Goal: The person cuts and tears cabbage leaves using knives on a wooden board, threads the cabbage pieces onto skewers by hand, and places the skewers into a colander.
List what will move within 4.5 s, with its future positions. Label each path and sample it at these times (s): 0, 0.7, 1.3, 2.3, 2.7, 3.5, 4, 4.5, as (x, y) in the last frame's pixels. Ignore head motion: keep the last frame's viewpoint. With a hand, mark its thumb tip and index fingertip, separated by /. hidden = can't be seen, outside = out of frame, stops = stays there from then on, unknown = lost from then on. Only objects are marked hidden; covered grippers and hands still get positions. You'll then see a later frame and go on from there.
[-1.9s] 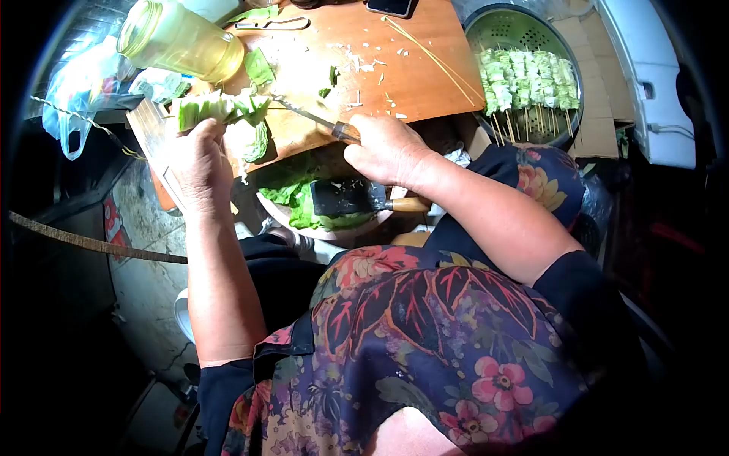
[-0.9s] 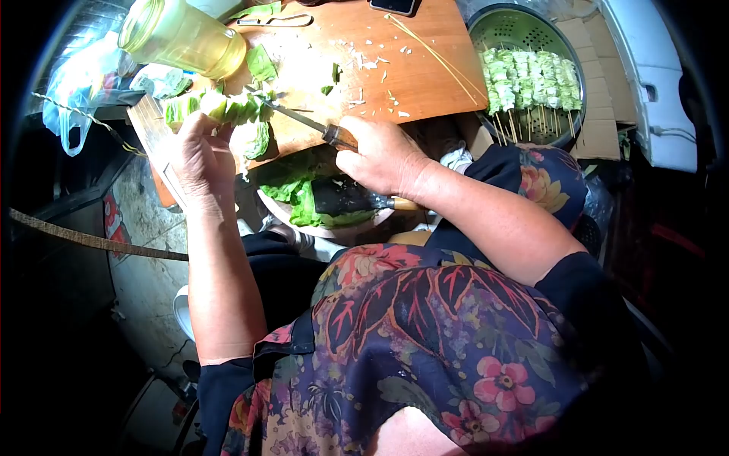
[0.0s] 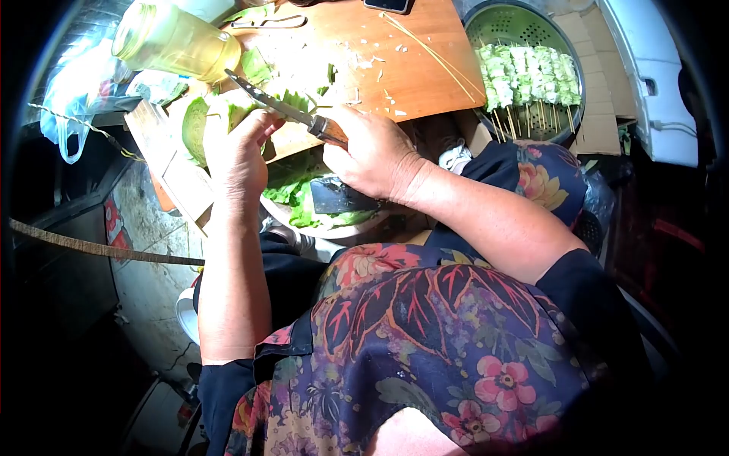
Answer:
skewer filled with cabbage pieces: (260, 105) (231, 109) (221, 109) (261, 106) (227, 105) (252, 107) (219, 110) (236, 110)
left hand: (262, 109)/(253, 92) (229, 102)/(222, 96) (214, 106)/(209, 101) (269, 110)/(261, 99) (229, 105)/(216, 94) (250, 106)/(250, 105) (221, 104)/(217, 103) (237, 108)/(232, 102)
right hand: (336, 145)/(326, 117) (335, 147)/(328, 121) (343, 147)/(332, 121) (331, 141)/(322, 111) (344, 144)/(335, 120) (329, 148)/(321, 120) (340, 146)/(339, 127) (335, 145)/(336, 127)

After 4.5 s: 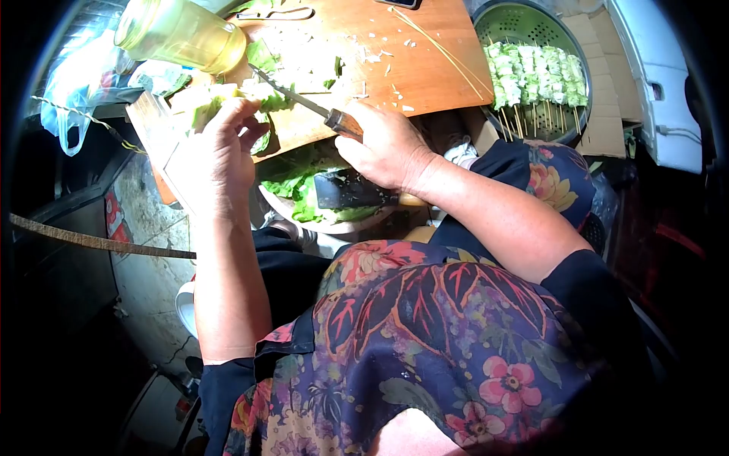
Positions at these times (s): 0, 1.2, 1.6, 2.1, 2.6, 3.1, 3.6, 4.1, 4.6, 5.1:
small curved knife with wooden handle: (323, 113) (310, 120) (342, 91) (398, 68) (406, 69) stops
skewer filled with cabbage pieces: (241, 100) (281, 104) (241, 100) (287, 89) (325, 83) (542, 68) (544, 73) (535, 74) hidden hidden
small cabbage wedge: (261, 137) (261, 137) (261, 137) hidden hidden hidden hidden hidden (234, 133) (255, 123)
left hand: (243, 99)/(237, 92) (293, 110)/(285, 94) (250, 108)/(238, 93) (282, 94)/(275, 85) (303, 83)/(299, 66) (318, 88)/(314, 72) (320, 92)/(317, 81) (265, 86)/(263, 75) (203, 120)/(205, 115) (246, 125)/(233, 119)
right hand: (343, 139)/(344, 121) (337, 146)/(339, 129) (358, 122)/(359, 101) (413, 100)/(418, 81) (382, 144)/(375, 137) (544, 106)/(539, 106) (532, 115)/(528, 114) (526, 120)/(526, 115) (460, 66)/(458, 52) (407, 95)/(405, 82)

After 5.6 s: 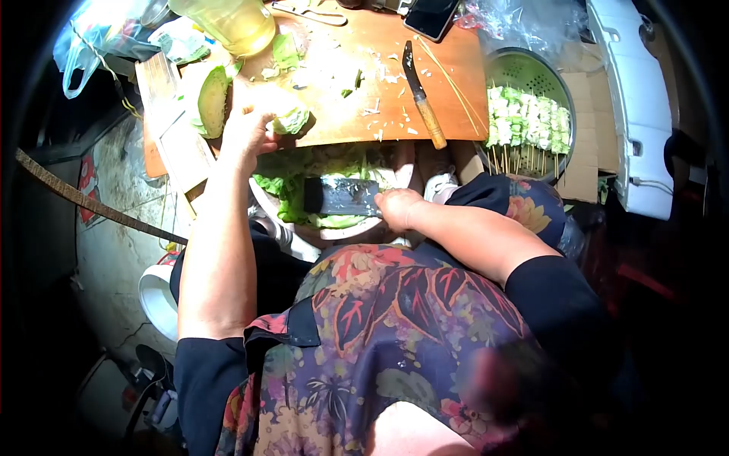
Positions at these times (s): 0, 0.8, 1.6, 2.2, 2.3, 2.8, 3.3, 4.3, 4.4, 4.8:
cleaver with wooden handle: (351, 198) (339, 114) (301, 125) (286, 117) (289, 115) (309, 69) (322, 74) (324, 96) (328, 90) (335, 76)
small cabbage wedge: (281, 112) (281, 113) (285, 111) (283, 112) (279, 113) (238, 111) stops
cut strip of cabbage: hidden hidden hidden hidden (295, 105) (290, 101) (295, 84) (295, 88) (296, 90) (292, 82)
left hand: (273, 113)/(257, 108) (272, 111)/(256, 108) (275, 104)/(266, 106) (275, 109)/(265, 107) (266, 107)/(249, 103) (271, 98)/(281, 85) (298, 94)/(290, 81) (300, 94)/(297, 81) (295, 98)/(292, 83) (302, 84)/(292, 79)
right hand: (388, 218)/(387, 207) (388, 172)/(391, 160) (340, 164)/(352, 153) (323, 151)/(327, 143) (322, 150)/(327, 137) (334, 121)/(341, 111) (354, 125)/(363, 120) (358, 132)/(362, 123) (363, 129)/(365, 123) (366, 120)/(370, 115)

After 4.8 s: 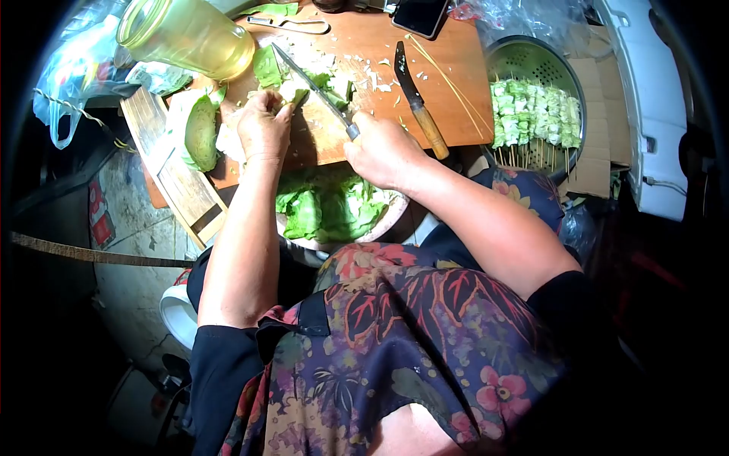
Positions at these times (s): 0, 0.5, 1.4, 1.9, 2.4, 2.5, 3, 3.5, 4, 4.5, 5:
cleaver with wooden handle: (321, 96) (318, 114) (317, 99) (313, 100) (304, 127) (301, 132) (298, 146) (298, 145) (296, 145) (310, 140) (307, 146)
small cabbage wedge: (230, 138) (230, 138) (230, 138) (236, 131) (250, 139) (252, 140) (265, 144) (268, 148) (268, 147) (288, 144) (290, 145)
left hand: (289, 106)/(277, 101) (292, 105)/(281, 98) (287, 99)/(274, 88) (225, 127)/(235, 101) (249, 161)/(249, 147) (262, 155)/(254, 146) (268, 150)/(264, 147) (265, 146)/(261, 146) (260, 159)/(259, 166) (287, 146)/(285, 150) (287, 145)/(289, 148)
right hand: (357, 145)/(363, 136) (365, 157)/(369, 147) (358, 141)/(360, 133) (352, 143)/(357, 136) (354, 169)/(354, 155) (356, 174)/(356, 160) (346, 186)/(353, 172) (352, 187)/(354, 180) (352, 186)/(352, 179) (352, 183)/(354, 169) (349, 192)/(352, 182)

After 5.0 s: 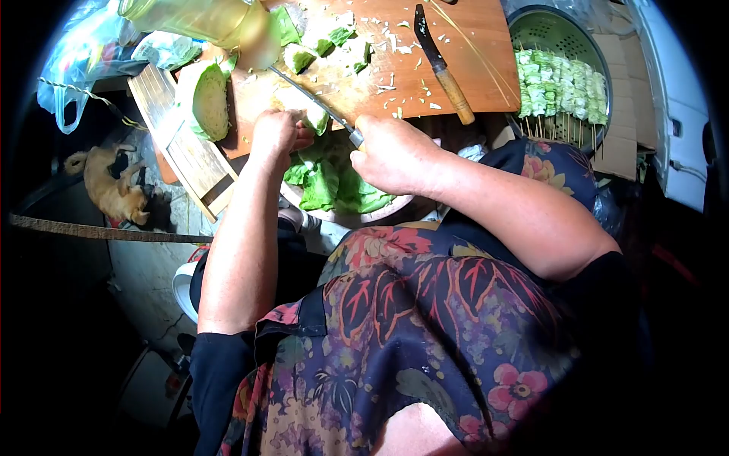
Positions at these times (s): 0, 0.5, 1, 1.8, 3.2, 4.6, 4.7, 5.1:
cleaver with wooden handle: (321, 106) (313, 99) (320, 104) (311, 106) (303, 112) (373, 188) stops
small cabbage wedge: (305, 113) (303, 107) (282, 103) (280, 100) (284, 100) hidden hidden hidden
thin bamboo skewer: hidden hidden hidden hidden hidden (487, 57) (487, 57) (470, 46)
small cabbage piece: hidden hidden hidden hidden hidden (312, 93) (315, 79) (314, 59)
left hand: (301, 110)/(304, 113) (298, 112)/(303, 118) (284, 103)/(286, 106) (282, 98)/(278, 99) (277, 111)/(278, 113) (301, 104)/(300, 89) (302, 90)/(303, 75) (310, 65)/(308, 55)
right hand: (368, 154)/(371, 145) (349, 142)/(353, 129) (369, 149)/(377, 134) (374, 138)/(370, 130) (365, 141)/(365, 140) (423, 146)/(414, 138) (447, 80)/(447, 74) (495, 65)/(497, 61)

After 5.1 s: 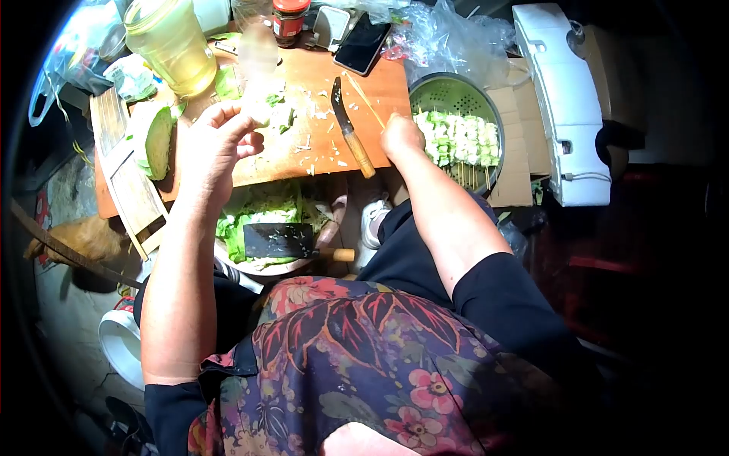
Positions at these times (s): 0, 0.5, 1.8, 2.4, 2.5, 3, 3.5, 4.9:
thin bamboo skewer: (374, 112) (296, 148) (271, 160) (271, 145) (281, 148) (284, 130) (278, 138) (244, 139)
small cabbage piece: (256, 113) (232, 112) (244, 133) (263, 135) (275, 141) (283, 127) (276, 138) (255, 155)
small cabbage piece: hidden hidden hidden hidden hidden (201, 139) (219, 133) (196, 105)
left hand: (253, 117)/(252, 110) (231, 112)/(231, 107) (251, 133)/(239, 120) (268, 143)/(258, 127) (281, 154)/(268, 139) (201, 143)/(196, 136) (227, 138)/(222, 127) (186, 103)/(191, 97)
right hand: (394, 127)/(396, 124) (320, 167)/(324, 163) (283, 167)/(285, 175) (282, 149)/(280, 164) (285, 149)/(285, 164) (294, 137)/(290, 148) (289, 141)/(285, 156) (273, 170)/(278, 179)

